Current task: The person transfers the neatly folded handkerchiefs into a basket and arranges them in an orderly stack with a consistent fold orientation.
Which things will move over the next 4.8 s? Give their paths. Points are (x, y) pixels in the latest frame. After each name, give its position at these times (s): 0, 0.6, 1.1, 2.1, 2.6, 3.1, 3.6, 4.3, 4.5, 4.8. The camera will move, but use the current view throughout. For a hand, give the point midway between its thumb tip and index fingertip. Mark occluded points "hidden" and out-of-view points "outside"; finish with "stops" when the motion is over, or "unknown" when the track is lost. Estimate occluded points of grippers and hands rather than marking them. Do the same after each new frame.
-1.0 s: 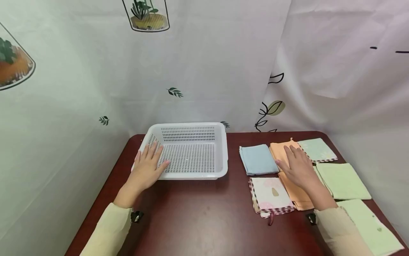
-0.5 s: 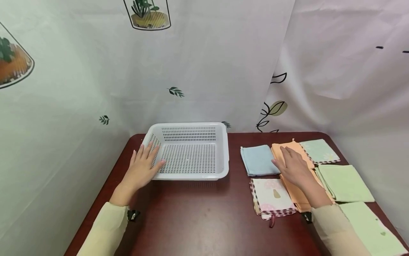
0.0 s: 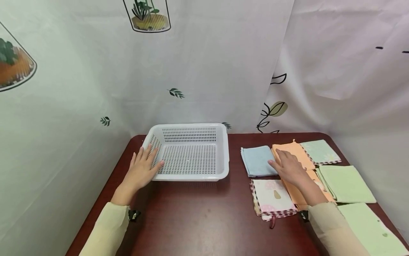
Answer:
light blue folded handkerchief: (259, 161) (259, 161) (259, 161) (258, 161) (258, 160) (258, 159) (258, 156) (259, 151) (259, 150) (258, 146)
right hand: (272, 156) (268, 158) (268, 160) (270, 165) (270, 164) (269, 157) (265, 151) (264, 144) (264, 142) (264, 139)

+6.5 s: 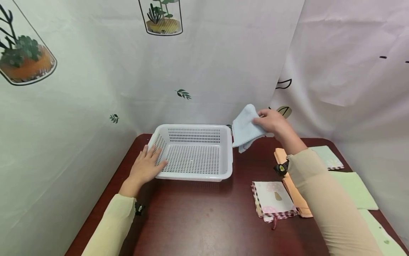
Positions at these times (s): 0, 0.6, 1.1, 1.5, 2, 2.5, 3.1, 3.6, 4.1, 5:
light blue folded handkerchief: (247, 127) (235, 124) (225, 127) (217, 130) (210, 135) (203, 138) (195, 142) (188, 144) (202, 160) (202, 160)
right hand: (253, 119) (240, 117) (230, 120) (222, 124) (213, 128) (206, 132) (198, 135) (191, 138) (199, 142) (216, 133)

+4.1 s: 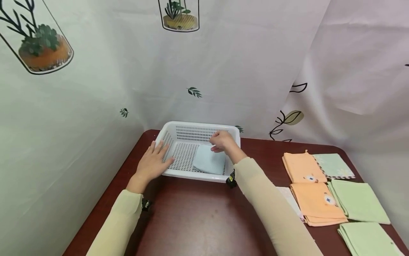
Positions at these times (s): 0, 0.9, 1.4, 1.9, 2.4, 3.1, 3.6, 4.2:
right hand: (208, 141) (226, 134) (236, 132) (246, 132) (256, 134) (267, 135) (277, 139) (287, 145)

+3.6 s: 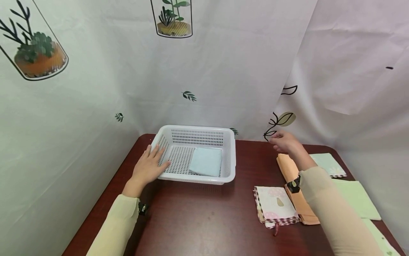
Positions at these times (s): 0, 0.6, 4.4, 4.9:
right hand: (270, 140) (280, 145) unknown

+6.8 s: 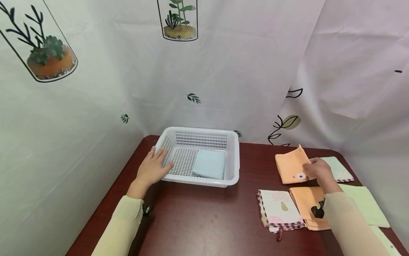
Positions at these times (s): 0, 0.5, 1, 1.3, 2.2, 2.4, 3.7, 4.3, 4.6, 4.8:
orange folded bear handkerchief: (293, 166) (294, 163) (294, 160) (293, 159) (290, 156) (289, 156) (278, 155) (271, 152) (268, 151) (264, 149)
right hand: (309, 167) (309, 163) (308, 159) (307, 158) (305, 157) (304, 157) (292, 155) (284, 152) (281, 150) (276, 148)

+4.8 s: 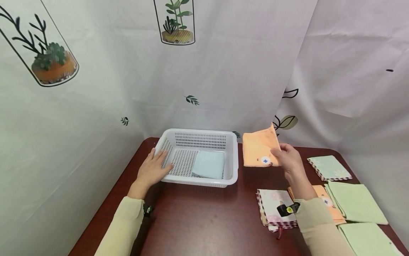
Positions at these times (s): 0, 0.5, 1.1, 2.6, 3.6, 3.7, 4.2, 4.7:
orange folded bear handkerchief: (261, 149) (255, 148) (246, 146) (225, 145) (212, 146) (211, 147) (207, 148) (205, 151)
right hand: (273, 148) (266, 148) (257, 147) (234, 147) (220, 147) (219, 147) (214, 148) (210, 150)

